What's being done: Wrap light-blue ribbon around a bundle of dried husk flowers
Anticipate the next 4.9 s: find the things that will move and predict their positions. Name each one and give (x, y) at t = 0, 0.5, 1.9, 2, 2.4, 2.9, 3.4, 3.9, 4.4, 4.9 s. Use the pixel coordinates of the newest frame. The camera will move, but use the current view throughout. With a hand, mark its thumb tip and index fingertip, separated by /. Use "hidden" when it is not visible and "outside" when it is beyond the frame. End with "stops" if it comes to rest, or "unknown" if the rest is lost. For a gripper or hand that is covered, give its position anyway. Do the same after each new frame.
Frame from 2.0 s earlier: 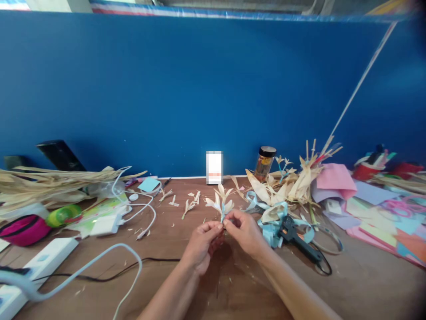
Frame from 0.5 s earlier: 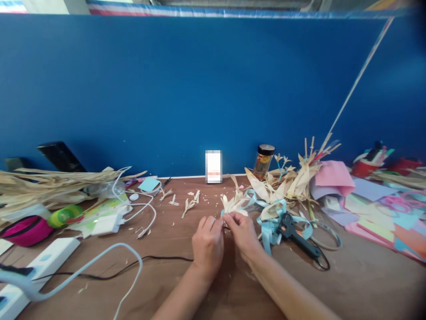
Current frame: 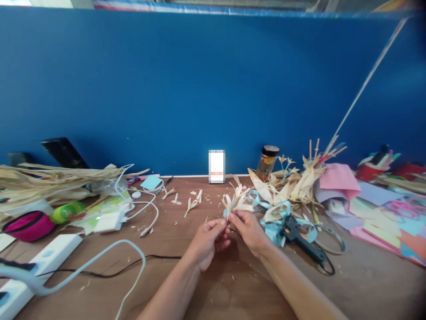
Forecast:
dried husk flower bundle: (234, 202) (234, 205) (231, 201) (230, 202) (225, 202) (222, 201) (224, 202) (232, 201) (229, 202) (225, 202)
light-blue ribbon: (226, 214) (226, 214) (228, 216) (228, 216) (225, 215) (224, 216) (228, 215) (228, 220) (226, 224) (226, 223)
left hand: (228, 221)/(230, 225) (227, 220)/(227, 227) (225, 219)/(228, 215) (227, 220)/(228, 217) (227, 222)/(229, 222) (224, 221)/(228, 222) (222, 225)/(225, 230) (227, 222)/(230, 222) (227, 223)/(226, 230) (225, 223)/(227, 226)

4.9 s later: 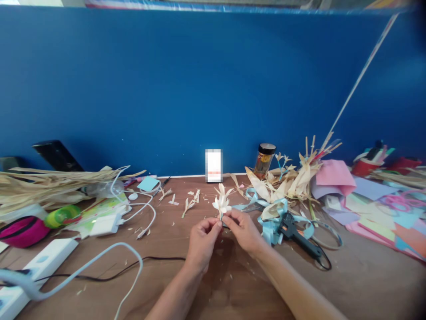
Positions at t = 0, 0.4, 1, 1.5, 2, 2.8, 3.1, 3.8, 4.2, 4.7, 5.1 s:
dried husk flower bundle: (222, 202) (219, 200) (210, 200) (219, 205) (224, 205) (225, 206) (225, 206) (221, 205) (223, 206) stops
light-blue ribbon: (223, 222) (222, 221) (218, 218) (228, 222) (230, 226) (232, 228) (232, 230) (224, 220) stops
left hand: (222, 222)/(224, 225) (220, 221)/(222, 222) (216, 218)/(217, 221) (224, 223)/(226, 227) (226, 226)/(227, 231) (228, 227)/(228, 235) (229, 229)/(228, 237) (222, 223)/(223, 229) (221, 224)/(222, 231) (223, 225)/(224, 233) (222, 223)/(225, 229)
right hand: (225, 216)/(221, 221) (225, 219)/(223, 224) (227, 216)/(224, 218) (230, 209)/(225, 210) (228, 212)/(228, 211) (229, 216)/(227, 211) (230, 218)/(227, 212) (228, 210)/(229, 207) (225, 216)/(226, 213) stops

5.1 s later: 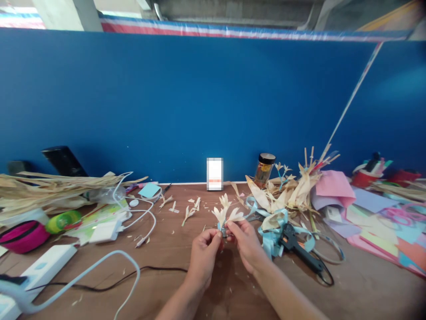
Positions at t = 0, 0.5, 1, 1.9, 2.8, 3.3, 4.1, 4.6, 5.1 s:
dried husk flower bundle: (226, 214) (225, 214) (224, 215) (219, 213) (223, 212) (222, 213) (220, 216) stops
left hand: (222, 233)/(225, 239) (223, 233)/(227, 237) (225, 234)/(229, 236) (220, 230)/(222, 232) (222, 234)/(226, 231) (222, 234)/(226, 232) (222, 235)/(227, 234) (219, 230)/(222, 230) (219, 231)/(221, 229)
right hand: (228, 221)/(228, 222) (228, 221)/(230, 222) (229, 221)/(230, 223) (228, 222)/(230, 220) (225, 227)/(223, 225) (223, 229)/(222, 226) (226, 231)/(219, 230) (226, 228)/(224, 225) (224, 228)/(220, 224)

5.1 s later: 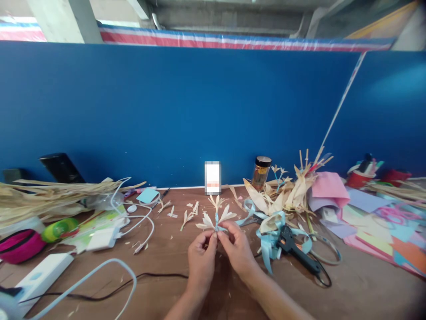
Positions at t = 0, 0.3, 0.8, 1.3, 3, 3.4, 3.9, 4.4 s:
dried husk flower bundle: (216, 218) (216, 218) (215, 217) (214, 218) (194, 213) (202, 215) (214, 216) (214, 217)
light-blue ribbon: (220, 228) (219, 231) (219, 231) (221, 231) (204, 224) (211, 227) (221, 229) (222, 231)
left hand: (217, 235)/(220, 233) (216, 235)/(219, 233) (215, 235)/(218, 232) (215, 235)/(218, 232) (197, 227)/(202, 226) (206, 232)/(209, 230) (213, 230)/(215, 229) (215, 233)/(217, 237)
right hand: (222, 232)/(218, 227) (221, 232)/(217, 230) (224, 231)/(220, 226) (222, 232)/(221, 232) (193, 205)/(192, 204) (209, 227)/(205, 228) (216, 226)/(214, 228) (216, 228)/(214, 230)

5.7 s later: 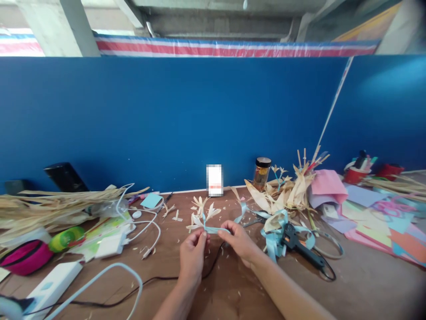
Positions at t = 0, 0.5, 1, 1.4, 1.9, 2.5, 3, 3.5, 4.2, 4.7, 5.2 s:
dried husk flower bundle: (202, 217) (212, 220) (205, 216) (201, 216) (209, 219) (209, 219) (208, 219) (204, 218) (211, 219) stops
light-blue ribbon: (215, 230) (224, 234) (216, 231) (216, 238) (223, 241) (222, 243) (220, 241) (216, 235) (227, 225) (224, 238) (222, 236)
left hand: (207, 231)/(208, 230) (213, 236)/(218, 236) (206, 232)/(211, 231) (205, 231)/(207, 231) (214, 236)/(215, 236) (215, 237)/(215, 235) (213, 235)/(213, 233) (208, 233)/(208, 231) (213, 236)/(214, 233) stops
right hand: (219, 230)/(222, 234) (204, 218)/(203, 218) (200, 215)/(201, 215) (224, 228)/(221, 231) (222, 231)/(221, 233) (220, 232)/(220, 233) (221, 233)/(214, 228) (222, 230)/(219, 229) (217, 232)/(215, 235) (219, 230)/(218, 231) (218, 233)/(217, 236)

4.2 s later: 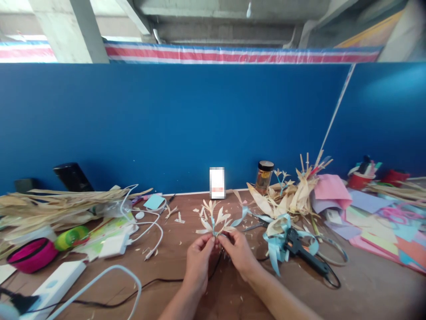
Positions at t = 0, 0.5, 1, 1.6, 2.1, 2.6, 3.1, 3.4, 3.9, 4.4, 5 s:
light-blue ribbon: (230, 228) (227, 241) (224, 239) (225, 238) (225, 238) (225, 237) (224, 237) (231, 231) (231, 243) (227, 243) (224, 239)

